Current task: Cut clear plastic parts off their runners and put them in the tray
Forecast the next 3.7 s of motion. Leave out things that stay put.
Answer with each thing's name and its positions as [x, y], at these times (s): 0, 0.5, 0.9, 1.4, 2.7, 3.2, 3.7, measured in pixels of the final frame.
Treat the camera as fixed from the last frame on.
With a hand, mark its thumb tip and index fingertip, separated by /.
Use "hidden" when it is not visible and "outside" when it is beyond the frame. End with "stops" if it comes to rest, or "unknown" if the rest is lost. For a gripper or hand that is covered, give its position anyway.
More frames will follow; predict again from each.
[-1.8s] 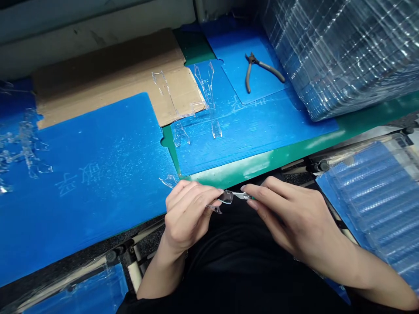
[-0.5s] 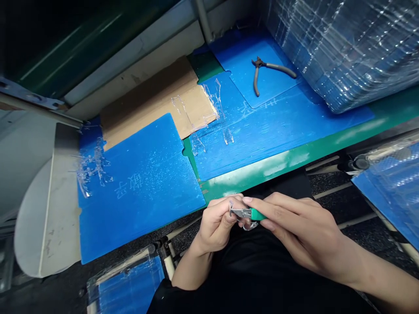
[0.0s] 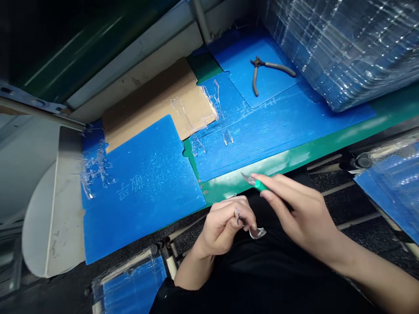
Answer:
green utility knife: [259, 185] [286, 178] [300, 190] [298, 210] [279, 207] [311, 189] outside
clear plastic part: [247, 223] [209, 190] [222, 180] [256, 197] [229, 189] [273, 211] [390, 209]
left hand: [238, 218]/[254, 226] [207, 193]/[212, 186] [197, 181]/[203, 167] [253, 204]/[260, 194] [251, 205]/[243, 198] [319, 272]/[290, 239] [376, 293]/[378, 261]
right hand: [265, 196]/[249, 181] [279, 189]/[274, 176] [269, 184]/[264, 182] [270, 202]/[264, 203] [282, 210]/[272, 199] [280, 189]/[276, 176] [414, 177]/[417, 188]

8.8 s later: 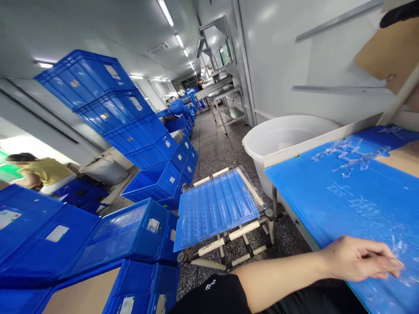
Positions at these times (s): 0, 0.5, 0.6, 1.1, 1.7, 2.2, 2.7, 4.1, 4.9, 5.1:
clear plastic part: [396, 253] outside outside outside outside outside outside hidden outside outside
left hand: outside/[400, 274] outside outside outside outside outside outside unknown

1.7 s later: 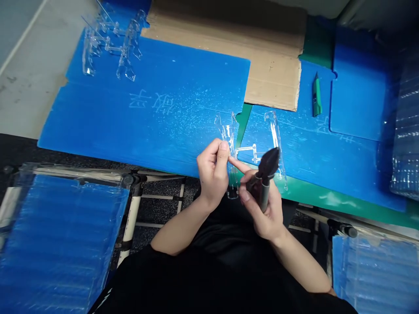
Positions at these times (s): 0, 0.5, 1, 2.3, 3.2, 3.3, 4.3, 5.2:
gray-handled cutting pliers: [264, 179] [250, 208] [250, 204] hidden hidden hidden [291, 209] [272, 206]
clear plastic part: [229, 154] [226, 157] [235, 162] hidden [222, 143] [218, 135] [224, 132] [224, 132]
clear plastic part: [276, 144] [285, 152] [298, 164] hidden [266, 150] [266, 150] [254, 160] [248, 173]
clear plastic runner: [252, 153] [254, 158] [263, 174] hidden [253, 150] [253, 150] [282, 162] [274, 182]
left hand: [226, 141]/[221, 165] [221, 143]/[222, 167] [233, 152]/[231, 175] unknown
right hand: [241, 189]/[241, 184] [241, 224]/[240, 217] [242, 222]/[240, 215] unknown

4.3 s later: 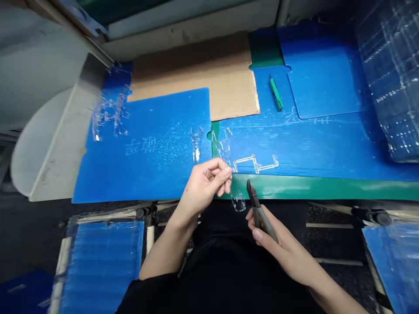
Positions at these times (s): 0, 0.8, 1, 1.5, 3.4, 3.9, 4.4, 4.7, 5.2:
green utility knife: [276, 93] [276, 93] [276, 93] [276, 93] [276, 93] [276, 93] [283, 142] [272, 187] [256, 186]
gray-handled cutting pliers: [258, 211] [249, 217] [250, 219] [252, 221] [320, 133] [349, 110] [328, 96] stops
clear plastic part: [230, 169] [230, 183] [230, 184] [233, 186] [243, 155] [244, 156] [225, 148] [228, 152] [214, 152]
clear plastic runner: [255, 164] [257, 185] [257, 186] [259, 188] hidden hidden hidden hidden hidden
left hand: [233, 168]/[228, 180] [228, 184]/[225, 194] [229, 186]/[226, 196] [233, 188]/[229, 198] unknown
right hand: [252, 229]/[248, 224] [237, 228]/[240, 230] [238, 230]/[238, 230] [241, 233]/[243, 237] [305, 145]/[318, 129] [287, 79]/[312, 78] [262, 142]/[268, 140] [246, 193]/[242, 191] [248, 188]/[247, 178]

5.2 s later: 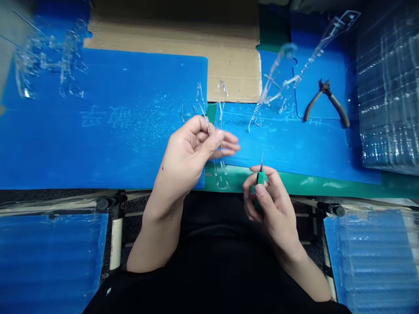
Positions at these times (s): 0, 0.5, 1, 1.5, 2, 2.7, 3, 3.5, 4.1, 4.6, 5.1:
green utility knife: [261, 181] [268, 174] [275, 200] [271, 205] [279, 185] [266, 220] [263, 222] [267, 228] [270, 205] [277, 209] [327, 201]
clear plastic part: [217, 137] [222, 173] [219, 184] [217, 184] [228, 196] [240, 215] [242, 216] [243, 219] [246, 226] [205, 171] [238, 185]
left hand: [230, 130]/[215, 138] [226, 181]/[238, 171] [242, 196]/[244, 192] [244, 195]/[244, 193] [252, 210]/[252, 207] [242, 221]/[248, 224] [249, 226]/[250, 231] [251, 229]/[250, 233] [246, 230]/[250, 233] [205, 164]/[197, 138] [229, 263]/[222, 251]
right hand: [255, 182]/[251, 172] [268, 179]/[258, 173] [279, 206]/[268, 186] [276, 211]/[266, 190] [281, 192]/[271, 179] [272, 228]/[261, 204] [272, 230]/[261, 202] [276, 237]/[267, 206] [275, 218]/[265, 193] [258, 207]/[250, 203] [295, 190]/[291, 190]

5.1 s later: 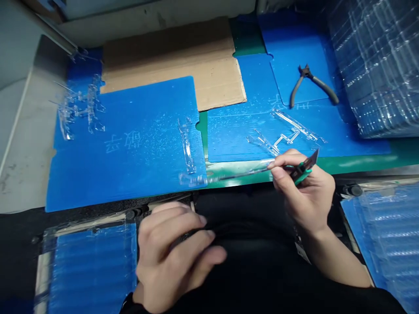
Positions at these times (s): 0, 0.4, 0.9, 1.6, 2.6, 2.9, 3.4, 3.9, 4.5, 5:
green utility knife: [302, 172] [282, 201] [190, 222] [194, 200] [262, 182] [254, 190] [251, 200] [258, 181] [253, 188] [247, 212]
clear plastic part: [187, 147] [187, 147] [187, 147] [187, 147] [204, 162] [210, 184] [207, 186] [213, 197] [228, 201] [233, 211]
clear plastic part: [229, 174] [199, 186] outside [104, 237] hidden hidden hidden hidden hidden hidden
left hand: [224, 234]/[214, 223] [169, 190]/[141, 170] outside [92, 248]/[90, 247] [209, 166]/[212, 154] [218, 190]/[226, 186] [222, 192]/[227, 190] [227, 203]/[232, 202] [222, 200]/[239, 206] [228, 211]/[241, 221]
right hand: [272, 167]/[270, 169] [253, 191]/[251, 191] [179, 222]/[173, 227] [182, 203]/[186, 204] [262, 187]/[255, 180] [255, 195]/[246, 184] [253, 204]/[244, 188] [257, 189]/[249, 178] [256, 198]/[242, 185] [257, 217]/[240, 194]

